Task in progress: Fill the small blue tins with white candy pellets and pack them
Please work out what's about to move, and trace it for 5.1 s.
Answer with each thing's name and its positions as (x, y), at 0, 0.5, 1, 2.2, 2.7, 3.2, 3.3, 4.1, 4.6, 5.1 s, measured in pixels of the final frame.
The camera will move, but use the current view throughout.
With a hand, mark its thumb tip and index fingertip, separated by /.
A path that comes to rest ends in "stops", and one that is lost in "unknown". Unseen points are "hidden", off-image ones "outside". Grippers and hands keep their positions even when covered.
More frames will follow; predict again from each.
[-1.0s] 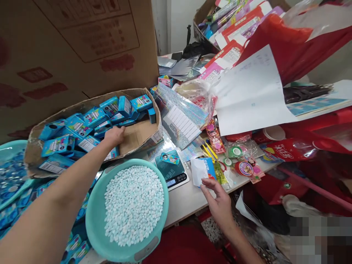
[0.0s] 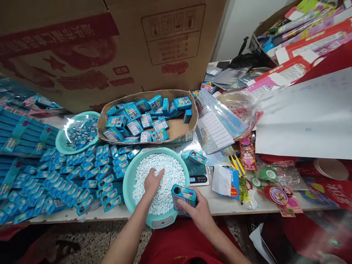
small blue candy tin: (184, 197) (168, 189) (159, 189) (160, 186) (166, 186) (174, 185) (173, 186) (159, 188) (161, 189) (156, 188)
left hand: (164, 169)/(159, 170) (145, 169)/(145, 173) (140, 167)/(142, 172) (144, 167)/(148, 168) (145, 161)/(149, 162) (161, 173)/(160, 175) (156, 171)/(155, 176) (141, 166)/(143, 168) (143, 166)/(145, 170) (142, 169)/(142, 174)
right hand: (179, 200)/(182, 192) (165, 192)/(167, 185) (154, 193)/(154, 185) (156, 190)/(157, 182) (161, 190)/(164, 179) (169, 189)/(173, 179) (169, 189)/(173, 180) (156, 190)/(156, 182) (158, 189)/(158, 182) (153, 191)/(153, 186)

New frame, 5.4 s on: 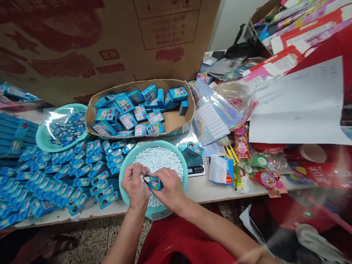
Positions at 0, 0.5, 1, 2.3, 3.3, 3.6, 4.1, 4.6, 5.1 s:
small blue candy tin: (195, 149) (195, 149) (195, 149) (172, 167) (195, 154) (195, 154) (195, 154) (197, 154) (176, 153)
small blue candy tin: (154, 183) (178, 186) (202, 193) stops
left hand: (139, 162)/(141, 170) (139, 155)/(142, 161) (156, 165)/(157, 166) (153, 158)/(159, 158) (150, 173)/(148, 171) (150, 172)/(148, 171) (170, 158)/(167, 154) (199, 162)/(198, 143) (177, 160)/(169, 151)
right hand: (151, 184)/(151, 178) (176, 193)/(179, 181) (201, 196)/(202, 187) (176, 172)/(174, 164) (195, 158)/(199, 152) (210, 164)/(213, 156) (221, 187)/(220, 183) (218, 192)/(216, 187) (199, 196)/(199, 189)

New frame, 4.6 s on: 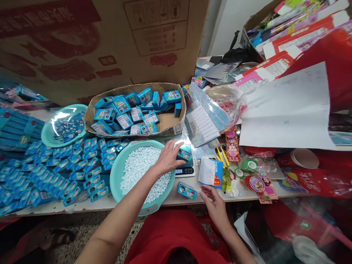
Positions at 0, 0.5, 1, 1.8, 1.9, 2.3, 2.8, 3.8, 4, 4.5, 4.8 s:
small blue candy tin: (184, 155) (161, 151) (102, 206) (97, 205) stops
small blue candy tin: (187, 191) (186, 192) (187, 155) (183, 152) (183, 152) (183, 152) (182, 152) (153, 170) (153, 169) (147, 170) (149, 170)
left hand: (184, 162)/(184, 144) (158, 158)/(152, 149) (99, 211)/(96, 205) (161, 174)/(160, 172) (155, 170)/(154, 171) (128, 160)/(134, 163) (135, 157)/(136, 163) (136, 156)/(136, 158) (146, 165)/(145, 158) (131, 159)/(139, 158) (136, 158)/(144, 159)
right hand: (201, 192)/(201, 187) (183, 195)/(185, 189) (180, 157)/(186, 151) (206, 165)/(210, 160) (209, 168)/(211, 163) (201, 162)/(202, 158) (181, 154)/(186, 149) (151, 173)/(153, 165) (151, 173)/(152, 165) (149, 172)/(149, 166) (150, 173)/(149, 166)

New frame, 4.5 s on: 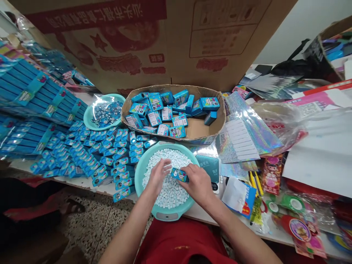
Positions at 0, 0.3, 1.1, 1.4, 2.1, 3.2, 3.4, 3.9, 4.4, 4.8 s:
small blue candy tin: (179, 175) (180, 176) (182, 177) (193, 176) (212, 166) stops
small blue candy tin: (178, 132) (178, 132) (178, 132) (178, 132) (181, 127) (194, 213) (220, 225) (231, 228) (190, 186) (176, 184)
left hand: (164, 159)/(170, 160) (167, 159)/(176, 163) (170, 160)/(176, 161) (171, 162)/(173, 163) (178, 132)/(178, 124) (181, 178)/(179, 174) (170, 172)/(164, 166) (175, 167)/(172, 169) unknown
right hand: (180, 178)/(182, 172) (181, 180)/(181, 172) (183, 178)/(184, 172) (193, 179)/(194, 171) (222, 176)/(231, 167) (191, 212)/(193, 187) (234, 216)/(222, 205) (245, 207)/(222, 196) (187, 191)/(192, 183) (170, 188)/(173, 180)

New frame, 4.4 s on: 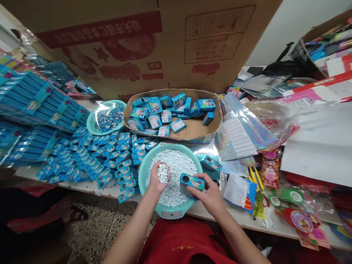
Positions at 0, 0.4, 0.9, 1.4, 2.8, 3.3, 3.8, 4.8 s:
small blue candy tin: (193, 183) (178, 183) (177, 185) (178, 182) (185, 180) (195, 182) (181, 181) (178, 181)
right hand: (189, 187)/(193, 179) (174, 186)/(176, 178) (173, 186)/(175, 179) (173, 186)/(175, 178) (182, 184)/(186, 175) (194, 186)/(199, 177) (178, 183)/(180, 176) (176, 180)/(177, 174)

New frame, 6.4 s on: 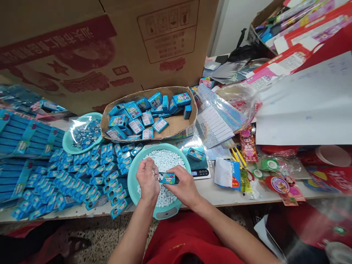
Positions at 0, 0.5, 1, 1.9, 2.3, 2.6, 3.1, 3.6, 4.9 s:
small blue candy tin: (196, 155) (196, 155) (196, 155) (179, 164) (175, 167) (185, 159) (197, 157) (198, 156) (177, 177)
small blue candy tin: (168, 178) (177, 180) (210, 195) stops
left hand: (151, 157)/(151, 165) (148, 153)/(150, 160) (156, 168)/(158, 173) (154, 155)/(167, 153) (159, 157)/(164, 157) (160, 161)/(163, 161) (159, 171)/(159, 170) (167, 169)/(165, 168) (169, 184)/(165, 167)
right hand: (166, 182)/(166, 174) (176, 187)/(179, 176) (209, 198)/(211, 191) (184, 166)/(184, 160) (178, 169)/(176, 163) (187, 164)/(190, 155) (199, 163)/(204, 154) (224, 170)/(226, 167) (175, 179)/(176, 166)

